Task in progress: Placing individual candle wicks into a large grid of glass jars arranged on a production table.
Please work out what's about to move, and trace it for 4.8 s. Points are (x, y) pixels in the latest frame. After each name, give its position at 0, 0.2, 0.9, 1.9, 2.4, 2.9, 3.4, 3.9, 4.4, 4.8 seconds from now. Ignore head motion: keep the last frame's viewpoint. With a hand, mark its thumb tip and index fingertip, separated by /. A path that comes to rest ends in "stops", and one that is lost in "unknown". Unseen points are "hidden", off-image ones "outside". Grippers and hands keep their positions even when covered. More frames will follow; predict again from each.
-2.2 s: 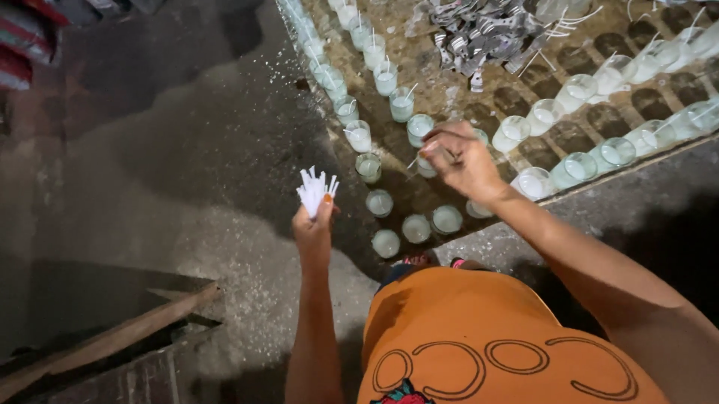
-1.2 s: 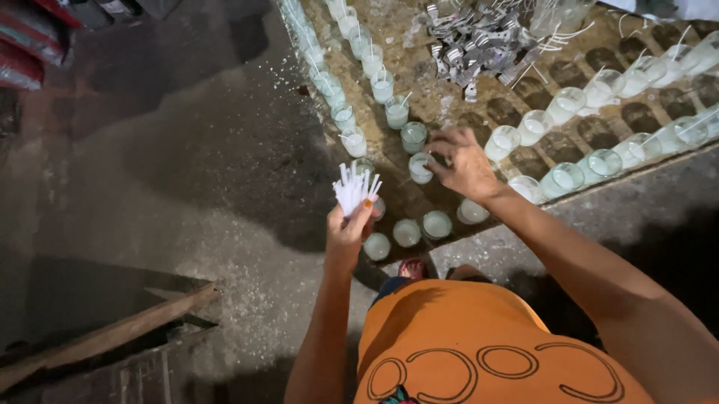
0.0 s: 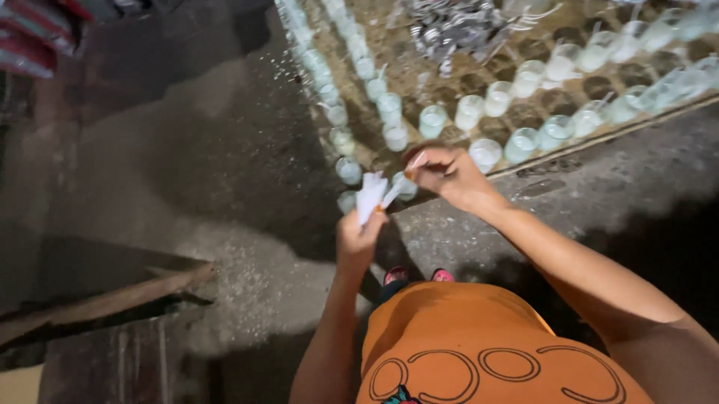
bundle of white candle wicks: (370, 196) (308, 212) (292, 218) (326, 197) (317, 202) (321, 202) (347, 195) (381, 181) (376, 177) (350, 184)
single white candle wick: (411, 171) (370, 189) (347, 187) (343, 172) (341, 165) (341, 165) hidden hidden hidden hidden
single white candle wick: hidden hidden hidden (339, 186) (387, 179) (384, 187) hidden hidden hidden hidden
single white candle wick: hidden hidden hidden hidden hidden hidden hidden (406, 177) (420, 163) (407, 174)
left hand: (382, 210)/(382, 220) (323, 224)/(330, 232) (305, 225)/(318, 232) (338, 212)/(345, 221) (330, 212)/(332, 226) (332, 215)/(340, 219) (356, 204)/(367, 208) (395, 194)/(399, 201) (387, 188)/(389, 198) (364, 192)/(367, 197)
right hand: (406, 177)/(405, 171) (377, 184)/(375, 182) (347, 192)/(350, 202) (333, 200)/(336, 192) (377, 180)/(379, 174) (375, 190)/(378, 185) (366, 198)/(364, 190) (410, 173)/(414, 165) (420, 167)/(418, 159) (404, 178)/(407, 177)

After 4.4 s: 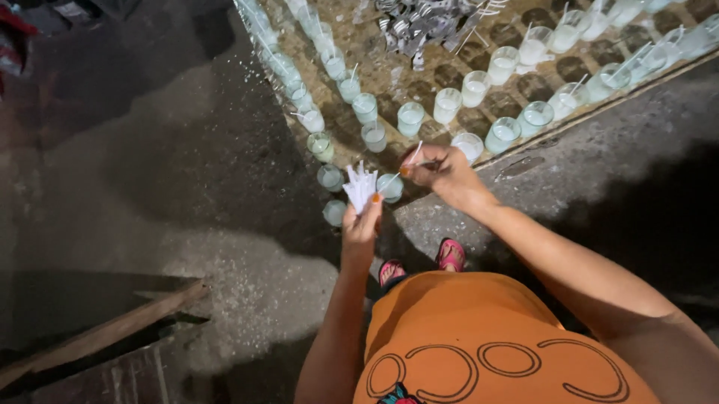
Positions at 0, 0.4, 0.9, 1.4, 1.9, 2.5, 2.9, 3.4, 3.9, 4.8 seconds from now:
bundle of white candle wicks: (359, 187) (334, 196) (341, 189) (364, 178) (411, 168) (406, 157) (365, 163) (364, 163) (394, 141) (386, 135)
single white candle wick: (403, 169) (391, 179) (388, 186) hidden hidden hidden hidden hidden hidden hidden
single white candle wick: hidden hidden hidden hidden (425, 154) (437, 145) (438, 149) (424, 161) hidden hidden
single white candle wick: hidden hidden hidden hidden hidden hidden hidden hidden (422, 130) (408, 127)
left hand: (372, 198)/(375, 207) (349, 203)/(353, 207) (351, 200)/(362, 198) (379, 187)/(389, 199) (427, 182)/(429, 187) (426, 164)/(431, 172) (380, 169)/(383, 176) (378, 171)/(386, 177) (410, 151)/(416, 160) (397, 142)/(400, 150)
right hand: (403, 174)/(401, 166) (388, 184)/(391, 182) (386, 189)/(388, 187) (410, 178)/(403, 172) (419, 173)/(421, 170) (438, 150)/(442, 147) (436, 146)/(438, 147) (422, 164)/(425, 164) (430, 126)/(429, 110) (412, 120)/(411, 114)

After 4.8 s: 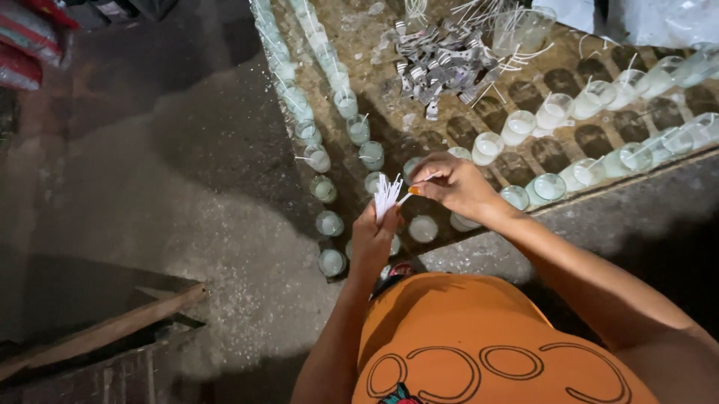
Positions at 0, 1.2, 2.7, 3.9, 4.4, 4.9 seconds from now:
bundle of white candle wicks: (385, 198) (369, 191) (393, 203) (500, 223) (486, 195) (437, 183)
single white candle wick: (408, 195) (423, 151) hidden hidden hidden hidden
single white candle wick: hidden hidden hidden (528, 215) (526, 202) (505, 157)
left hand: (396, 207)/(398, 213) (382, 203)/(388, 214) (408, 214)/(411, 217) (517, 239)/(516, 249) (506, 211)/(507, 219) (458, 194)/(461, 201)
right hand: (413, 189)/(413, 183) (419, 164)/(421, 157) (476, 211)/(475, 207) (531, 229)/(529, 220) (534, 192)/(530, 184) (517, 149)/(517, 144)

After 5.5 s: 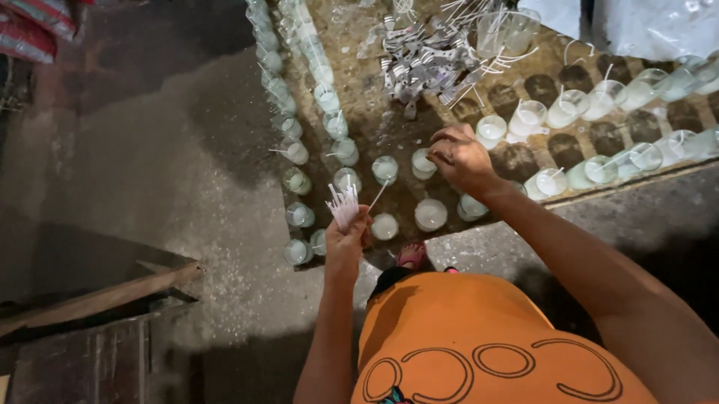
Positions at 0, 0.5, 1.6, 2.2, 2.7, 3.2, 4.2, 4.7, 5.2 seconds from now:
bundle of white candle wicks: (344, 208) (368, 193) (378, 176) (386, 188) (409, 187) (430, 181) (432, 171) (381, 172) (384, 175)
single white candle wick: hidden hidden (464, 171) (487, 196) hidden hidden hidden hidden hidden
single white candle wick: hidden hidden hidden hidden hidden (454, 174) (481, 160) (471, 132) (459, 142)
left hand: (364, 214)/(368, 213) (386, 201)/(392, 201) (390, 188)/(401, 194) (399, 197)/(404, 211) (422, 200)/(426, 205) (445, 194)/(441, 207) (452, 184)/(454, 194) (400, 178)/(405, 186) (395, 187)/(406, 183)
right hand: (430, 154)/(430, 154) (414, 168)/(415, 162) (473, 163)/(478, 158) (484, 195)/(488, 193) (481, 195)/(484, 184) (457, 180)/(459, 171) (472, 169)/(475, 162) (463, 139)/(465, 138) (455, 151)/(460, 146)

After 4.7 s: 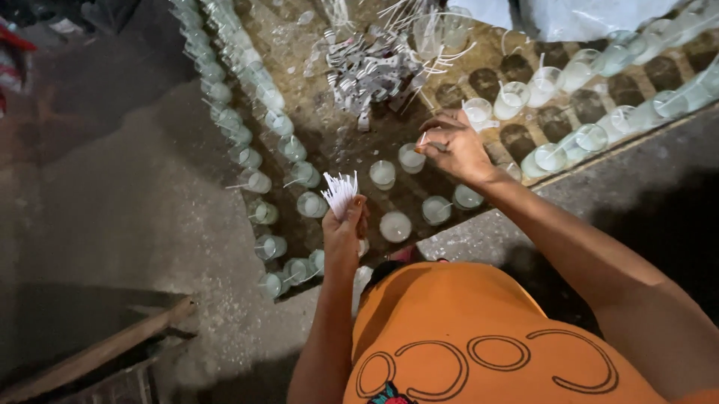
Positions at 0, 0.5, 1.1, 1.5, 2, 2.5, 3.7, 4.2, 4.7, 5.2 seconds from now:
bundle of white candle wicks: (339, 195) (343, 197) (391, 177) (397, 176) (382, 181) (381, 174) (412, 172) (408, 174) (425, 170) (483, 162)
single white candle wick: hidden hidden hidden (420, 168) (418, 178) (431, 178) (493, 187) (473, 192) hidden hidden
single white candle wick: hidden hidden hidden hidden hidden (410, 170) (444, 177) (439, 179) (458, 182) (547, 163)
left hand: (359, 198)/(366, 205) (356, 208)/(367, 202) (408, 184)/(416, 192) (414, 186)/(420, 197) (404, 188)/(413, 201) (404, 177)/(409, 183) (432, 179)/(435, 187) (422, 184)/(430, 188) (438, 185)/(447, 187) (511, 176)/(512, 187)
right hand: (417, 148)/(418, 147) (414, 157)/(418, 152) (412, 179)/(412, 170) (416, 188)/(416, 176) (415, 190)/(416, 181) (444, 176)/(447, 166) (484, 188)/(486, 186) (469, 194)/(470, 196) (473, 194)/(476, 170) (530, 175)/(528, 169)

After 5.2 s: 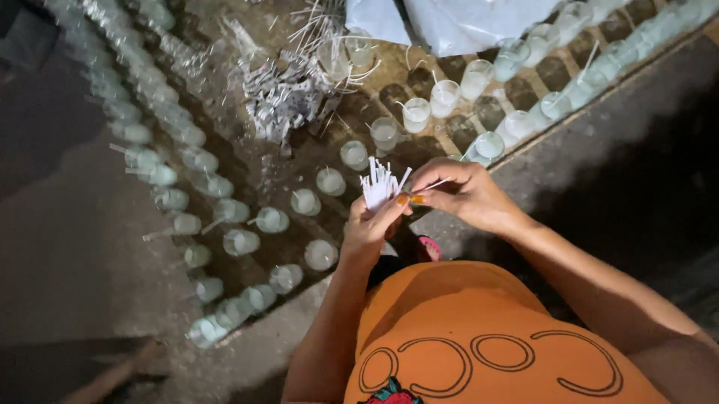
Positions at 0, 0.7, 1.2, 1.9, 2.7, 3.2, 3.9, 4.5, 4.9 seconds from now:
bundle of white candle wicks: (379, 187) (292, 243) (283, 240) (388, 186) (425, 181) (407, 192) (473, 200) (603, 285) (597, 325)
single white candle wick: (429, 186) (363, 143) (359, 147) hidden hidden hidden hidden hidden hidden
left hand: (406, 198)/(409, 208) (313, 242)/(318, 244) (303, 237)/(314, 244) (405, 206)/(389, 223) (429, 207)/(425, 216) (418, 206)/(414, 218) (462, 226)/(466, 225) (559, 312)/(562, 319) (568, 305)/(578, 288)
right hand: (416, 199)/(414, 194) (361, 145)/(366, 143) (354, 155)/(364, 148) (380, 177)/(358, 170) (453, 143)/(431, 125) (420, 183)/(395, 164) (474, 195)/(454, 202) (610, 273)/(600, 270) (598, 309)/(588, 302)

